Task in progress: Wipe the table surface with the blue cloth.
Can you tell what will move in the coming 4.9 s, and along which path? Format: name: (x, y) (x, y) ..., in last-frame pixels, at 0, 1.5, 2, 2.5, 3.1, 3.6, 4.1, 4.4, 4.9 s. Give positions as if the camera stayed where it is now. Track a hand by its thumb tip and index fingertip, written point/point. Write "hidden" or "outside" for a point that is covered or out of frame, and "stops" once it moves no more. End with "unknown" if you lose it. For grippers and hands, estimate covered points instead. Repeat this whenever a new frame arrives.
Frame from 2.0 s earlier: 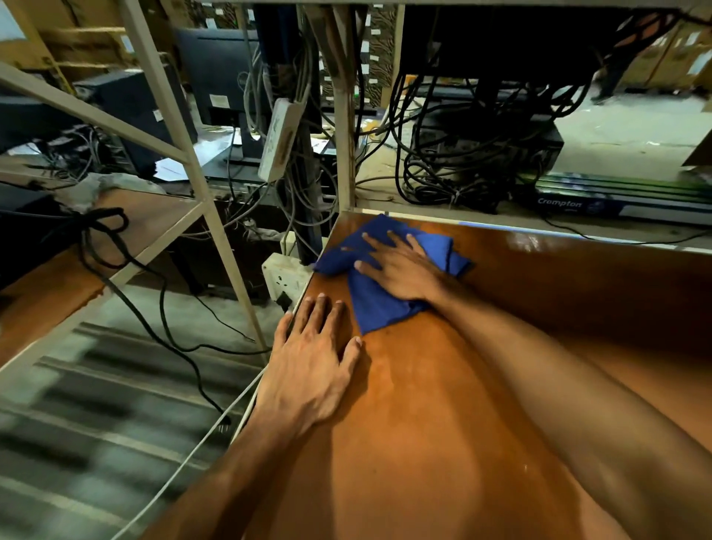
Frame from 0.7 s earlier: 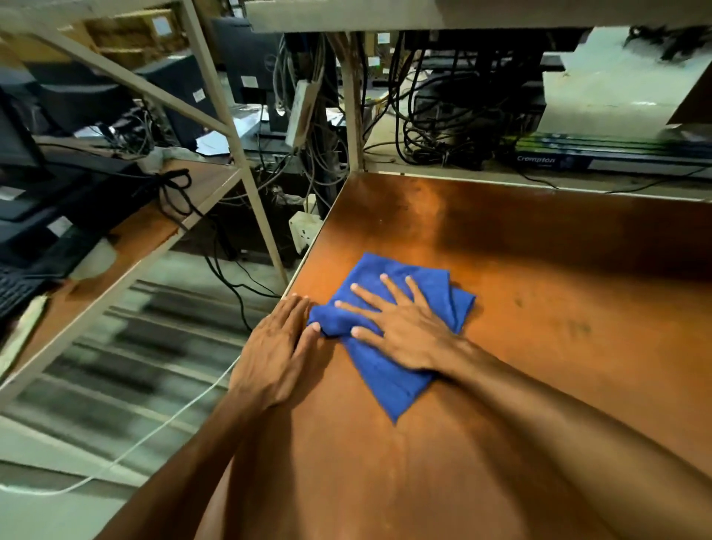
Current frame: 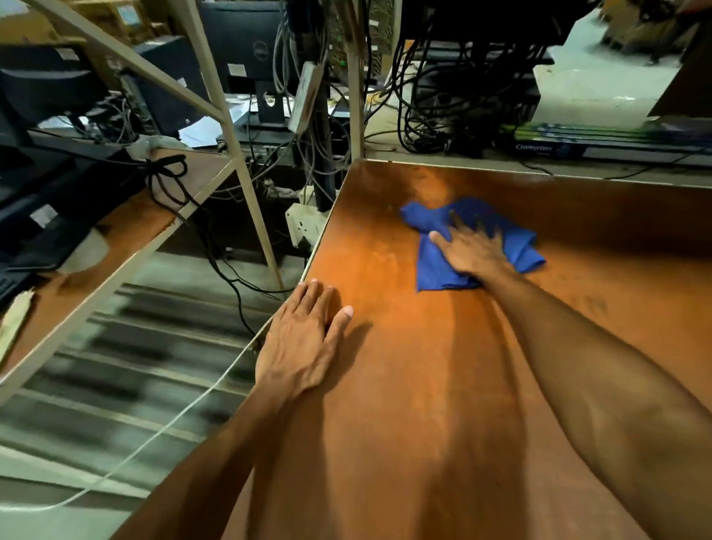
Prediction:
blue cloth: (467, 245) outside outside outside outside outside (632, 321) (642, 245) (559, 209)
left hand: (348, 309)/(332, 283) (344, 366)/(341, 323) (332, 403)/(335, 357) outside/(384, 451) (435, 527)/(415, 437) (515, 311)/(497, 276) (511, 238)/(500, 217) (514, 237)/(500, 214) (516, 236)/(505, 210)
right hand: (430, 235)/(436, 218) outside/(311, 533) outside outside outside (682, 383)/(668, 339) (594, 314)/(571, 281) (599, 224)/(608, 220) (532, 201)/(535, 183)

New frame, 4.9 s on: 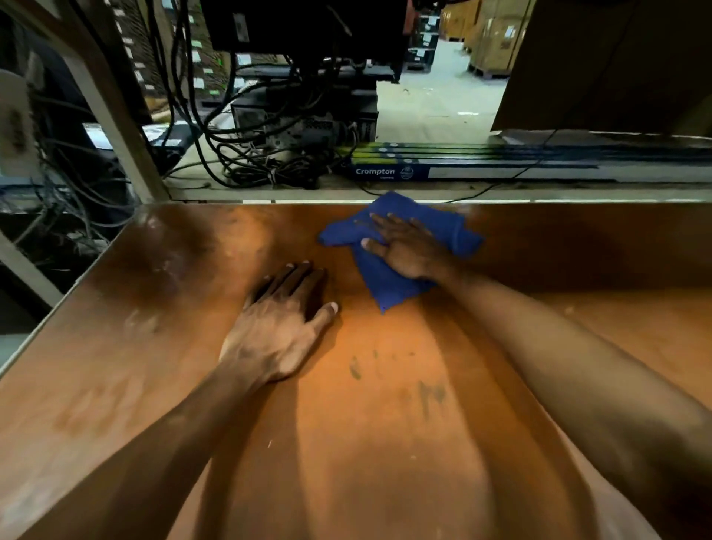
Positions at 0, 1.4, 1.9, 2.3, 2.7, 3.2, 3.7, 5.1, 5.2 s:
blue cloth: (400, 245) (611, 428) outside outside hidden hidden hidden outside outside
left hand: (333, 299)/(322, 262) (475, 442)/(433, 368) outside/(450, 470) outside outside outside unknown
right hand: (367, 240)/(372, 215) (573, 434)/(532, 362) outside/(611, 532) outside unknown

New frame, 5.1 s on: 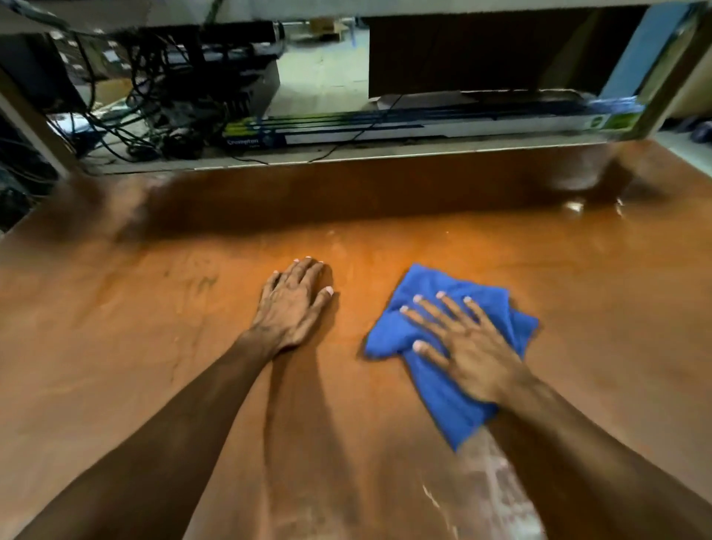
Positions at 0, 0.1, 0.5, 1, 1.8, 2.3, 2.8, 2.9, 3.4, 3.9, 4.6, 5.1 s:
blue cloth: (451, 340) (473, 282) (428, 225) (393, 184) (476, 198) (524, 256) (553, 327) (600, 312) (687, 356) outside outside outside
left hand: (328, 288)/(319, 262) (329, 266)/(320, 244) (332, 220)/(325, 198) (332, 212)/(325, 191) (333, 213)/(326, 193) (425, 288)/(410, 254) (468, 353)/(443, 310) (474, 369)/(448, 323) (470, 375)/(448, 334) (576, 504)/(534, 428) outside/(547, 461) (658, 429)/(610, 368)
right hand: (420, 344)/(409, 307) (436, 275)/(439, 248) (398, 218)/(402, 197) (367, 180)/(371, 164) (450, 187)/(464, 178) (489, 247)/(496, 226) (521, 327)/(508, 291) (562, 309)/(555, 277) (639, 344)/(633, 310) outside outside outside

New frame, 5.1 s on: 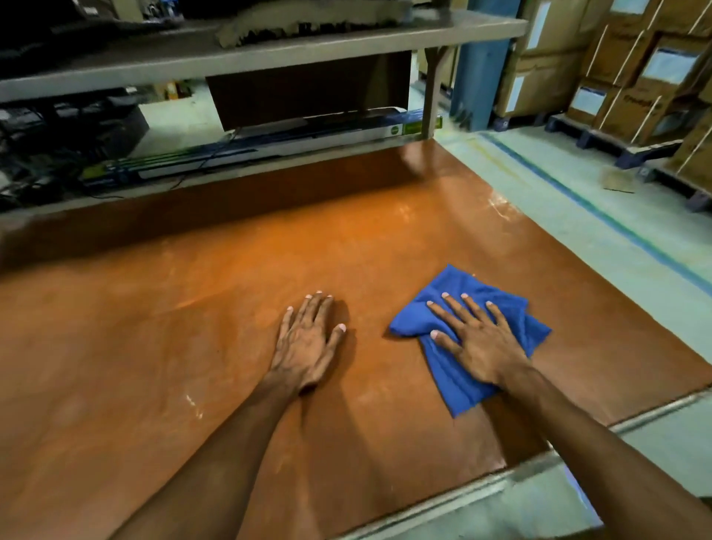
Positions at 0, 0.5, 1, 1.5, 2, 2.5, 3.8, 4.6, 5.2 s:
blue cloth: (467, 331) (451, 252) (438, 219) (405, 188) (418, 155) (446, 163) (559, 265) (671, 387) (636, 494)
left hand: (341, 323)/(328, 295) (348, 288)/(333, 269) (359, 214)/(351, 201) (359, 181)/(353, 170) (359, 180)/(353, 168) (360, 180)/(354, 169) (429, 273)/(417, 253) (485, 355)/(473, 321) (639, 457)/(624, 445)
right hand: (437, 332)/(432, 300) (423, 252)/(425, 233) (415, 221)/(417, 205) (390, 189)/(388, 176) (402, 154)/(406, 145) (431, 160)/(437, 150) (529, 258)/(537, 243) (629, 378)/(623, 343) (606, 480)/(627, 434)

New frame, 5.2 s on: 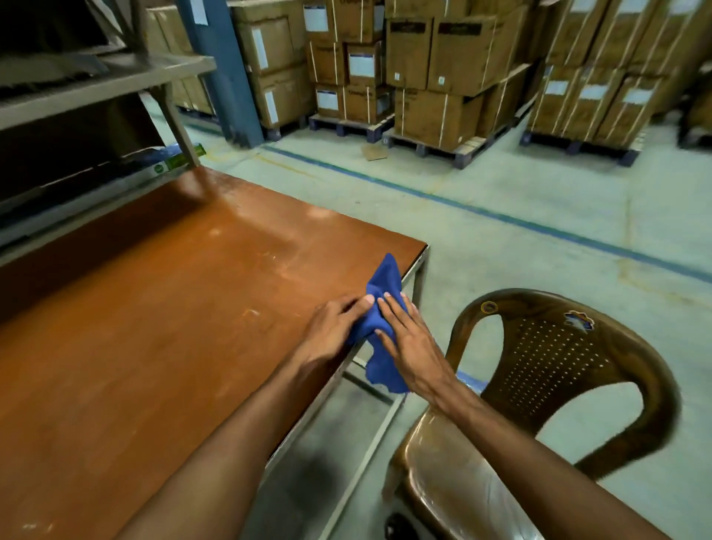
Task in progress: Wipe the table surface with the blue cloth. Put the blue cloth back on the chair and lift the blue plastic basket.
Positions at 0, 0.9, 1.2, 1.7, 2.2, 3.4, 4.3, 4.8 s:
blue cloth: (382, 323) (505, 437) (514, 472) (500, 478) (481, 474) stops
left hand: (375, 303)/(377, 304) (481, 379)/(504, 384) (523, 432)/(551, 418) (490, 451)/(499, 450) (471, 468)/(480, 447) outside outside outside/(645, 536)
right hand: (377, 329)/(382, 299) (507, 434)/(545, 380) (549, 465)/(572, 427) (517, 496)/(523, 466) (500, 486)/(498, 464) outside outside outside

